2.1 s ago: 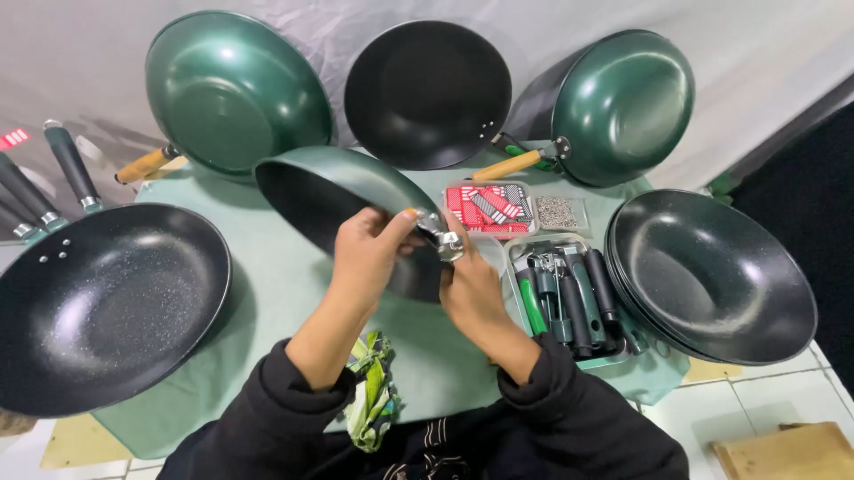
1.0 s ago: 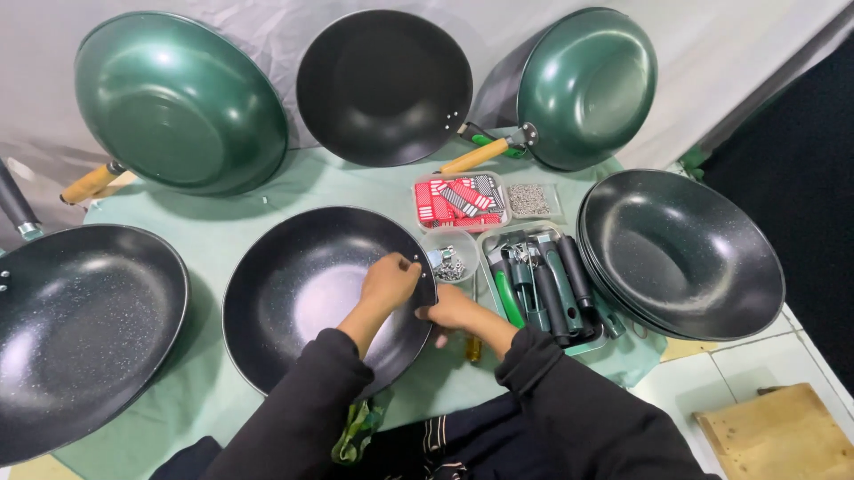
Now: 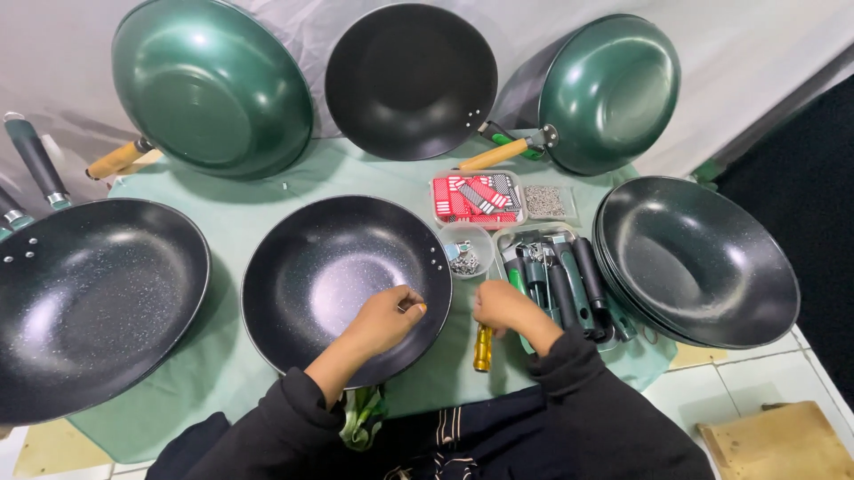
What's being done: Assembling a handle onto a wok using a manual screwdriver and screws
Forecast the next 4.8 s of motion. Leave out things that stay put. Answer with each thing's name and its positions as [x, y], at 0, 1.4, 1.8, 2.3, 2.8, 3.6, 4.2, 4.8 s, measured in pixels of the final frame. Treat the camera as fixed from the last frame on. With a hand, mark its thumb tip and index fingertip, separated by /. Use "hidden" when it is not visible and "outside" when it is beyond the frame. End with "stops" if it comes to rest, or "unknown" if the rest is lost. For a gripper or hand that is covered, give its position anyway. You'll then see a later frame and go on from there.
yellow-handled screwdriver: [483, 333] [381, 268] [386, 268] stops
left hand: [420, 306]/[420, 304] [370, 287]/[372, 270] [373, 287]/[375, 270] stops
right hand: [475, 314]/[485, 320] [443, 260]/[445, 246] stops

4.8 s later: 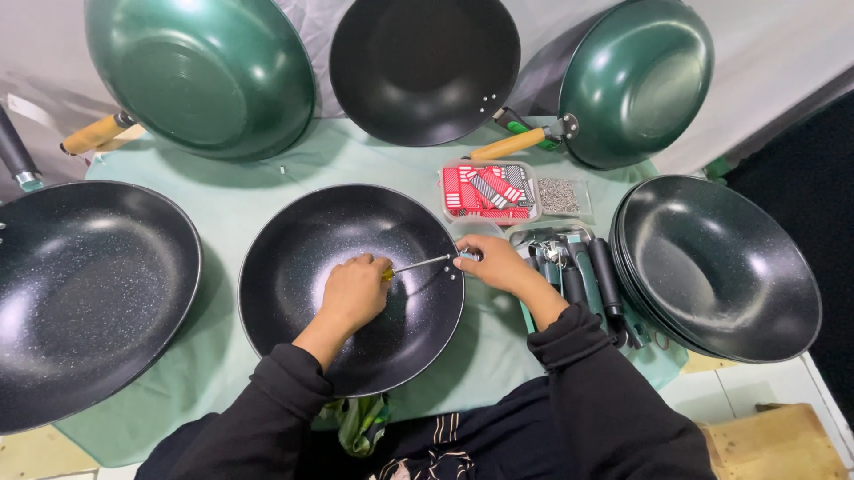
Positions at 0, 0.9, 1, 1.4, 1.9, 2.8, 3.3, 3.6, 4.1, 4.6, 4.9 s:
left hand: [385, 289]/[386, 268] [379, 282]/[373, 268] [377, 280]/[372, 264] [376, 281]/[365, 266] [379, 280]/[369, 266] stops

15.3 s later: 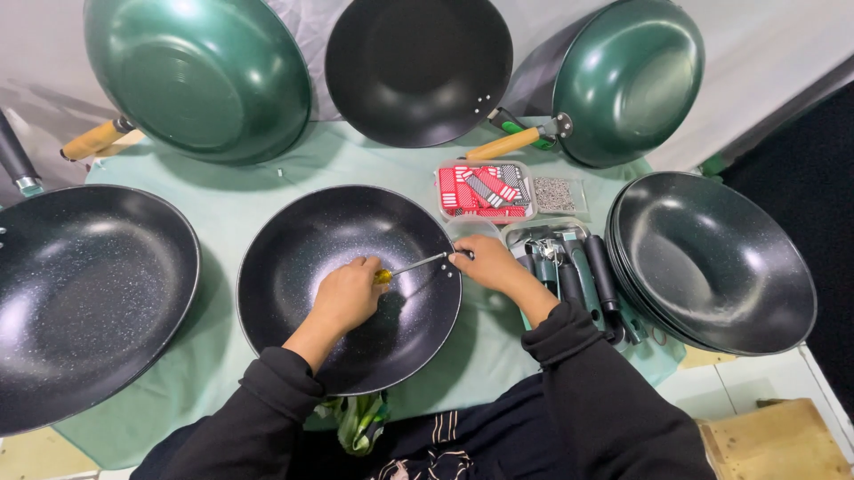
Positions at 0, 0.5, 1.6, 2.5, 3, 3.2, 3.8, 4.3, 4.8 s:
yellow-handled screwdriver: [394, 273] [393, 272] [395, 278] [399, 298] [376, 294] [375, 293] [386, 277] [394, 273] [393, 274]
left hand: [382, 293]/[375, 276] [384, 291]/[377, 277] [389, 296]/[379, 283] [396, 302]/[387, 299] [385, 296]/[384, 296] [385, 301]/[382, 292] [384, 301]/[378, 284] [382, 291]/[386, 273] [379, 291]/[386, 275]

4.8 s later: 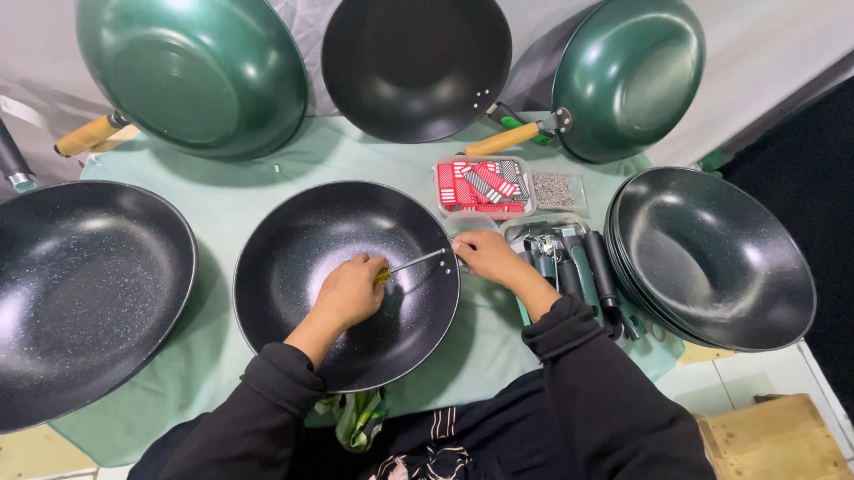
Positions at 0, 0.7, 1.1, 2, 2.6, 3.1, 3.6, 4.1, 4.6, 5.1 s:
yellow-handled screwdriver: [391, 271] [391, 265] [390, 265] [381, 254] [389, 262] stops
left hand: [377, 288]/[384, 271] [372, 282]/[371, 264] [373, 281]/[369, 264] [359, 275]/[359, 257] [372, 281]/[368, 261] [370, 287]/[367, 269] [373, 287]/[368, 268] [377, 283]/[370, 267] [374, 284]/[364, 266] [374, 281]/[362, 264]

